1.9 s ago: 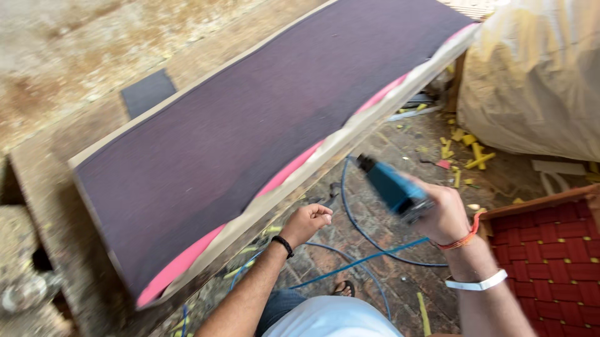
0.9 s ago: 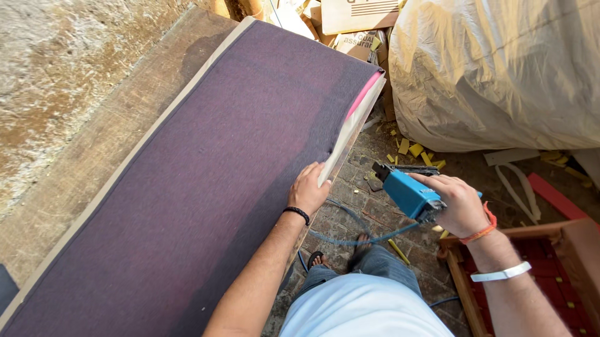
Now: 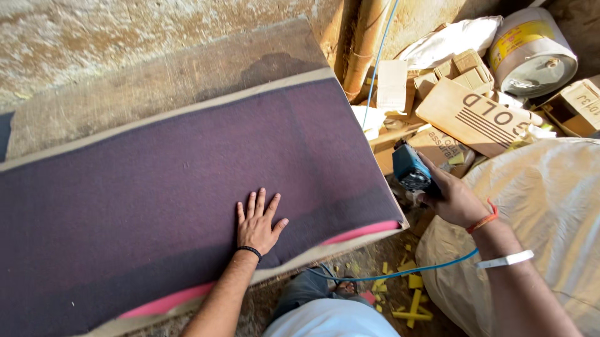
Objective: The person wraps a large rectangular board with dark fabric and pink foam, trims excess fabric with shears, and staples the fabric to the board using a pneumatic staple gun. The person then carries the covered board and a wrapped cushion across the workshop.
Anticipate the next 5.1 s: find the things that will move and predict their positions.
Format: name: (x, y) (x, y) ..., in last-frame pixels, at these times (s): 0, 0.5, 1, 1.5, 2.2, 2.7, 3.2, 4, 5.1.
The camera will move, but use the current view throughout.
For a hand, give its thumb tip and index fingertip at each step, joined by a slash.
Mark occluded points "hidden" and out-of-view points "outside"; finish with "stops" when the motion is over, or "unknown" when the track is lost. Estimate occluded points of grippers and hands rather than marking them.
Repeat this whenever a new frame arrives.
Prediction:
blue pneumatic staple gun: (412, 169) (334, 77) (248, 63) (242, 69) (242, 69) hidden hidden hidden hidden
long padded board with dark and beige fabric: (89, 229) (89, 229) (89, 229) (89, 229) (140, 229) (115, 200) (101, 186) (84, 228) outside
left hand: (285, 218)/(275, 192) (276, 196)/(263, 174) (270, 198)/(256, 177) (265, 200)/(247, 182) (253, 224)/(225, 218) (255, 220)/(227, 213) (279, 217)/(255, 206) outside unknown
right hand: (421, 197)/(420, 155) (354, 87)/(324, 82) (261, 78)/(234, 67) (215, 106)/(221, 96) (202, 98)/(222, 93) (187, 67)/(218, 64) (196, 44)/(236, 28) (92, 221)/(108, 155) unknown

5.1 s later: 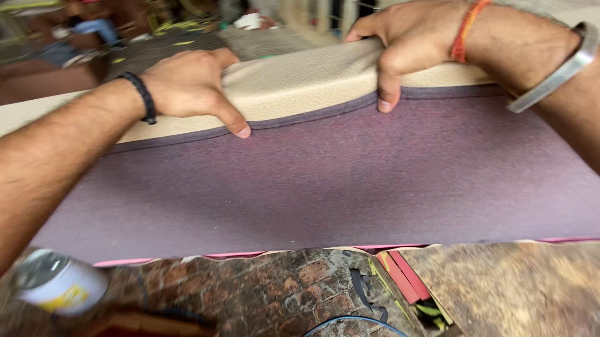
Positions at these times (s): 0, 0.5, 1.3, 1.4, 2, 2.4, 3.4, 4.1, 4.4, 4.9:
long padded board with dark and beige fabric: (309, 164) (188, 209) (178, 192) (182, 178) (177, 125) (171, 111) (161, 67) (148, 42) (142, 40) (142, 31)
left hand: (237, 136)/(227, 78) (113, 255)/(54, 219) (177, 181)/(136, 175) (182, 164)/(142, 158) (174, 109)/(150, 108) (167, 96)/(147, 94) (162, 65)/(150, 64) (148, 36)/(139, 34) (142, 34)/(133, 33) (139, 24)/(133, 23)
right hand: (387, 109)/(355, 54) (197, 144)/(136, 127) (195, 149)/(157, 147) (196, 137)/(160, 134) (185, 97)/(159, 94) (179, 88)/(155, 80) (167, 64)/(152, 60) (152, 35)/(140, 30) (146, 34)/(135, 29) (147, 27)/(137, 23)

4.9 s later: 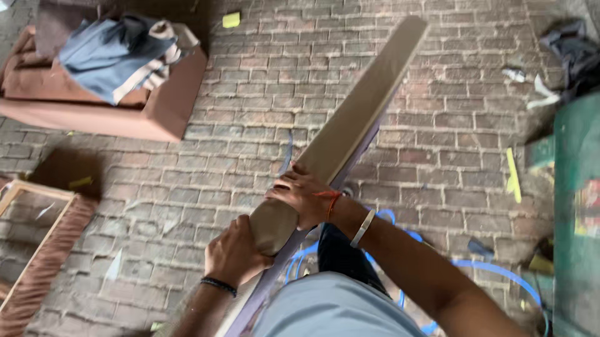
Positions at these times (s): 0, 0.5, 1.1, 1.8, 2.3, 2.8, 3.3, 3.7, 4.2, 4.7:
long padded board with dark and beige fabric: (279, 225) (344, 119) (466, 53) outside outside outside outside outside outside outside
left hand: (271, 261)/(247, 227) (374, 69)/(363, 40) outside outside outside outside outside outside outside outside
right hand: (302, 225)/(269, 197) (402, 62)/(389, 25) outside outside outside outside outside outside outside outside

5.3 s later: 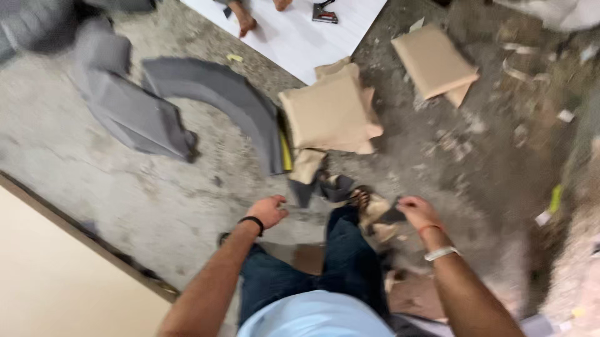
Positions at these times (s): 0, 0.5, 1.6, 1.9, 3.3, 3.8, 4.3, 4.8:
wide cushion wrapped in beige fabric: (328, 114) (328, 114) (324, 123) (323, 119) (368, 218) outside outside outside
narrow tapered cushion wrapped in beige fabric: (336, 69) (336, 69) (330, 72) (327, 68) (307, 122) outside outside outside
left hand: (285, 213)/(282, 202) (326, 171)/(320, 170) (330, 145)/(330, 160) (327, 141)/(324, 153) (486, 221)/(442, 215) outside outside outside
right hand: (396, 204)/(398, 201) (387, 124)/(388, 121) (363, 101)/(363, 104) (363, 88)/(358, 101) (375, 115)/(366, 135) outside outside outside

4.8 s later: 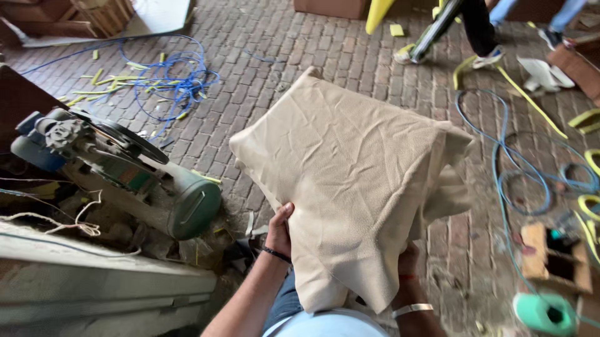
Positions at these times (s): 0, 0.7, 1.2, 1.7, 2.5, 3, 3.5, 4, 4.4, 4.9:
wide cushion wrapped in beige fabric: (337, 178) (223, 54) (155, 30) outside outside outside outside outside outside outside
narrow tapered cushion wrapped in beige fabric: (445, 195) (292, 23) outside outside outside outside outside outside outside outside
left hand: (290, 206)/(306, 199) (207, 74)/(212, 71) (164, 44)/(160, 50) (132, 3)/(131, 11) outside outside outside outside outside outside
right hand: (402, 229)/(380, 215) (303, 27)/(293, 37) outside outside outside outside outside outside outside outside

